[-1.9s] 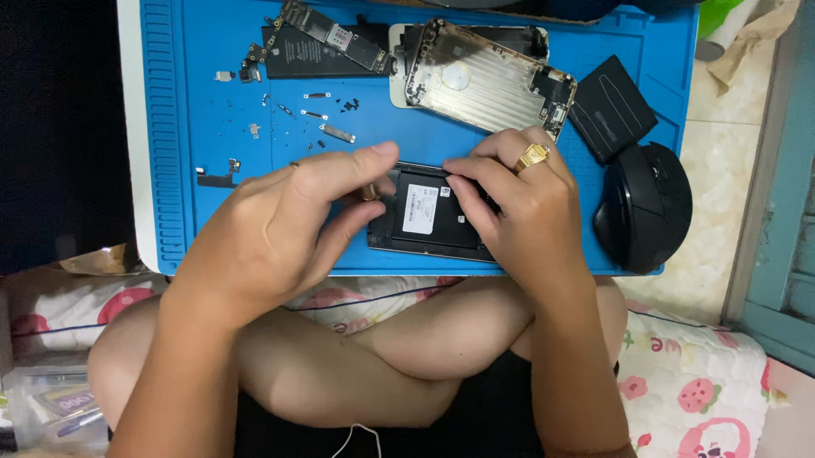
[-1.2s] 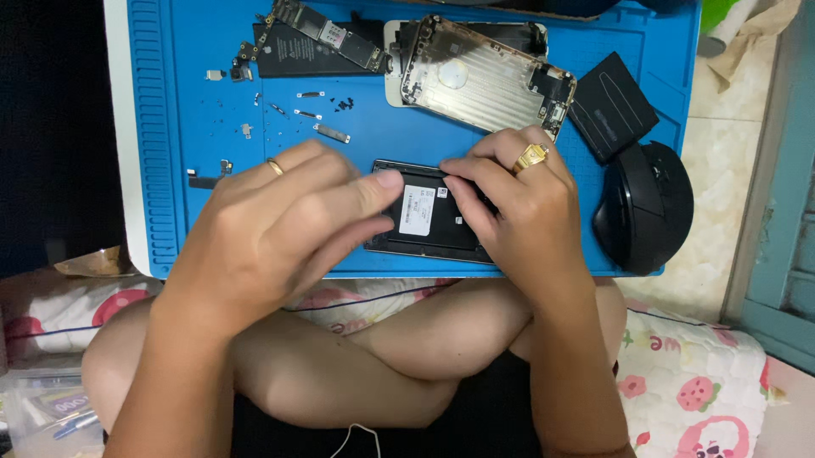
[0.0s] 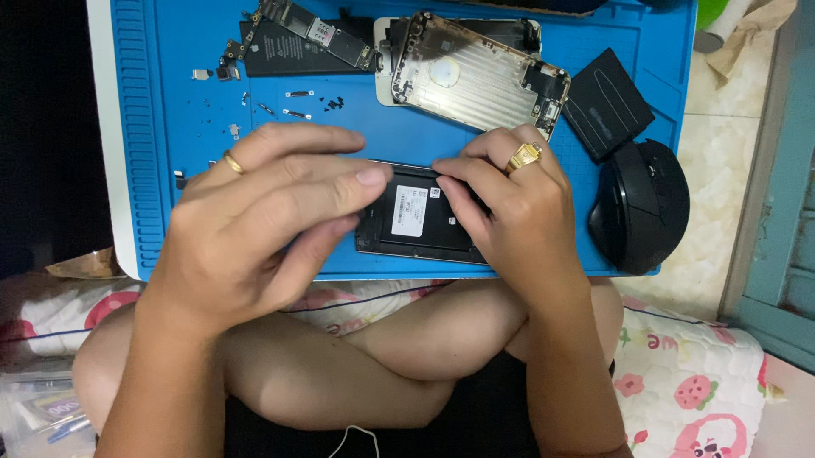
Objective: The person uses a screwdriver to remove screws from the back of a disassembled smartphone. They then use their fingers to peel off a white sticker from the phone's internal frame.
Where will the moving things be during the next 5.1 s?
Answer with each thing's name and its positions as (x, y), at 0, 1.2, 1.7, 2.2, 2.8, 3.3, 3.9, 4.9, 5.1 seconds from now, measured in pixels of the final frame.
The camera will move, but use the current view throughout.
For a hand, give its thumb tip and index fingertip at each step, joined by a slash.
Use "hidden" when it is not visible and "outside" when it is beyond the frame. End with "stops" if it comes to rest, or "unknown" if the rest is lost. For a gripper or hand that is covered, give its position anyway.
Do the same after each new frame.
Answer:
brass-colored precision screwdriver: hidden (362, 202) (264, 112) (268, 92) (347, 188) (358, 205) hidden hidden hidden
left hand: (352, 206)/(375, 186) (362, 203)/(382, 163) (302, 109)/(272, 96) (305, 91)/(271, 75) (354, 222)/(347, 147) (362, 234)/(361, 167) (381, 236)/(401, 221) (358, 256)/(394, 240) (361, 255)/(394, 239)

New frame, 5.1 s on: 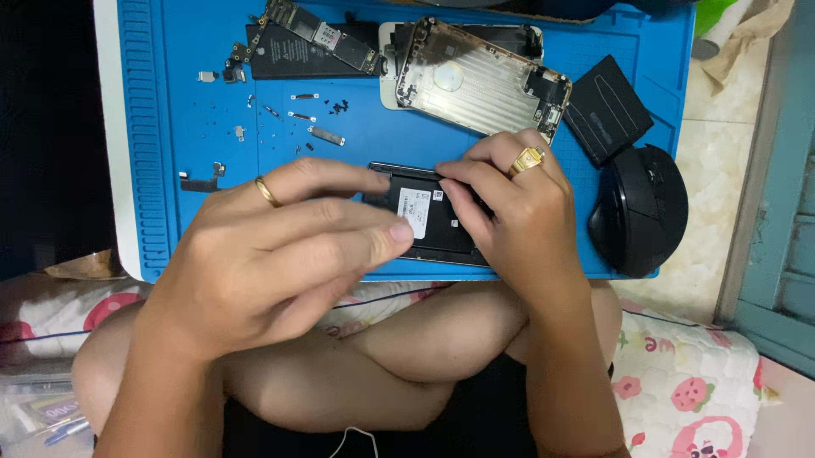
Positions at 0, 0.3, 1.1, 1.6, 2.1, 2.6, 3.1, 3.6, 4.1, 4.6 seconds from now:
brass-colored precision screwdriver: hidden hidden hidden hidden (321, 177) (276, 83) (238, 93) (351, 206) hidden hidden
left hand: (369, 257)/(401, 241) (358, 258)/(398, 244) (365, 241)/(401, 224) (371, 239)/(400, 220) (354, 210)/(306, 101) (311, 83)/(276, 71) (268, 84)/(241, 84) (356, 235)/(361, 171) (358, 247)/(397, 205) (360, 239)/(411, 227)

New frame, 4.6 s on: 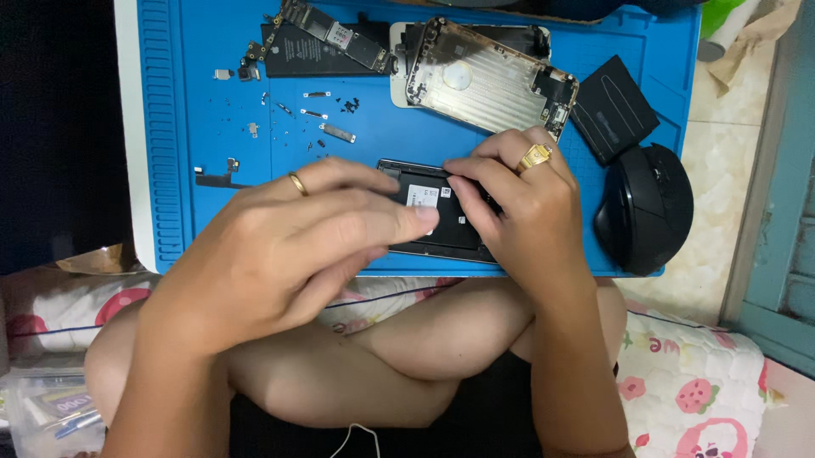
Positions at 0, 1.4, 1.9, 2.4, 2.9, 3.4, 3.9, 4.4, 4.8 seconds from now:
brass-colored precision screwdriver: hidden hidden hidden (366, 206) (282, 92) (275, 76) (161, 69) (211, 87) (217, 98)
left hand: (371, 233)/(422, 222) (389, 240)/(418, 212) (386, 245)/(413, 213) (377, 229)/(389, 169) (330, 90)/(285, 77) (317, 69)/(281, 64) (189, 42)/(145, 57) (255, 71)/(212, 66) (255, 82)/(217, 75)
right hand: (452, 165)/(450, 165) (453, 164)/(452, 164) (453, 165)/(452, 164) (453, 164)/(453, 163) (452, 166)/(452, 165) (452, 165)/(451, 163) (452, 166)/(451, 165) (416, 255)/(429, 158) (431, 215)/(437, 175)

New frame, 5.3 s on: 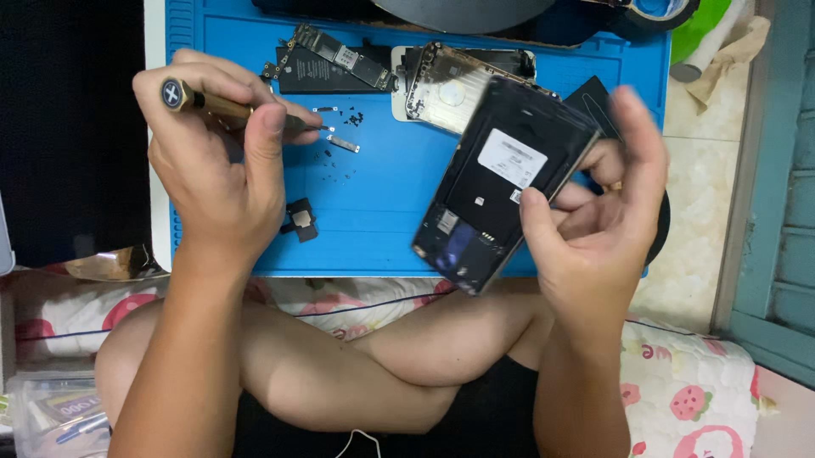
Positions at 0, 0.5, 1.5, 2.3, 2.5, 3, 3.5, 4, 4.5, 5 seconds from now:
brass-colored precision screwdriver: (232, 112) (242, 126) (258, 101) (278, 90) (270, 97) (358, 162) (359, 161) (362, 171) (334, 167) (349, 159)
black smartphone with white sticker: (504, 184) (461, 203) (458, 228) (448, 228) stops
left hand: (264, 96)/(233, 93) (269, 112)/(250, 107) (289, 91)/(267, 84) (306, 82)/(286, 78) (300, 89)/(277, 83) (372, 158)/(362, 148) (373, 160)/(364, 148) (387, 169)/(364, 160) (363, 178)/(324, 132) (369, 178)/(329, 134)
right hand: (532, 188)/(629, 97) (511, 207)/(557, 200) (519, 246)/(547, 207) (431, 205)/(437, 214) (427, 195)/(434, 200) (415, 199)/(428, 185) (421, 189)/(431, 197) (421, 189)/(431, 197) (387, 228)/(405, 193) (371, 268)/(389, 204)

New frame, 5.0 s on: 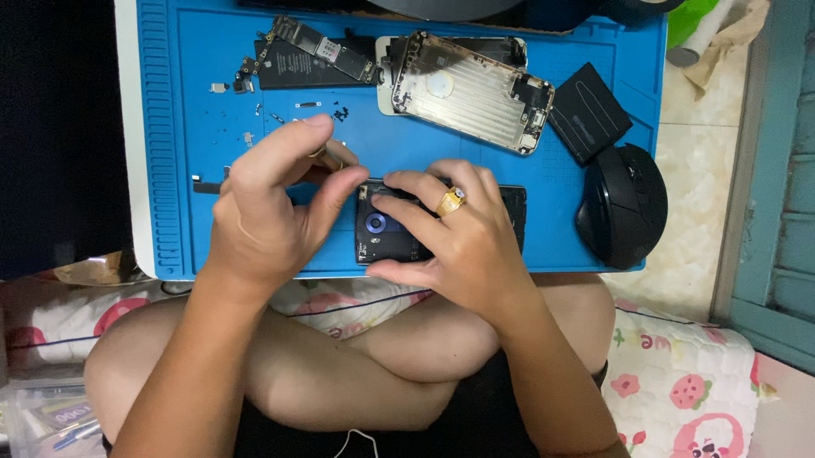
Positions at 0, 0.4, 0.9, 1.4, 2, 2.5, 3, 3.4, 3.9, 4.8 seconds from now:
brass-colored precision screwdriver: (334, 155) (343, 161) hidden hidden hidden hidden hidden (366, 166) (264, 94) (341, 149)
left hand: (356, 174)/(310, 130) (369, 175)/(334, 136) (374, 178)/(360, 158) (365, 172)/(350, 161) (377, 185)/(356, 165) (372, 172)/(354, 164) (366, 168)/(365, 162) (382, 190)/(374, 140) (290, 92)/(248, 75) (360, 161)/(324, 127)
right hand: (362, 267)/(378, 201) (362, 261)/(378, 200) (362, 259)/(377, 198) (363, 257)/(374, 194) (365, 258)/(376, 195) (364, 256)/(373, 196) (363, 257)/(375, 197) (364, 257)/(376, 201) (365, 257)/(374, 201) (413, 189)/(420, 175)

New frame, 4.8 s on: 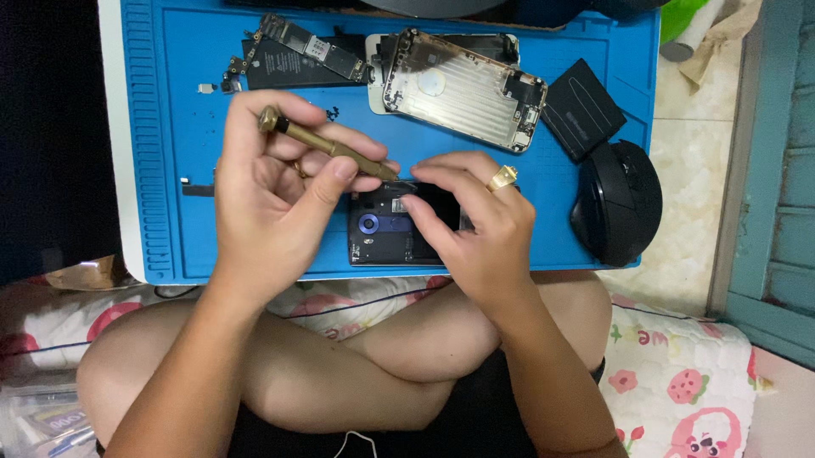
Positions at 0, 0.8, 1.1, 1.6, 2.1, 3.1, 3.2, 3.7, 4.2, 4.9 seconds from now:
brass-colored precision screwdriver: (334, 149) (336, 156) (291, 161) (326, 161) hidden hidden hidden hidden hidden hidden
left hand: (353, 161)/(315, 127) (362, 169)/(324, 135) (329, 171)/(247, 110) (355, 178)/(308, 130) (372, 184)/(360, 163) (382, 172)/(365, 150) (365, 160)/(370, 150) (391, 183)/(372, 159) (377, 170)/(386, 163) (360, 162)/(382, 156)
right hand: (408, 188)/(415, 175) (412, 182)/(415, 187) (401, 192)/(405, 179) (397, 195)/(400, 182) (398, 194)/(403, 182) (427, 178)/(405, 174) (424, 178)/(404, 176) (419, 190)/(380, 184) (421, 195)/(377, 179) (409, 194)/(374, 182)

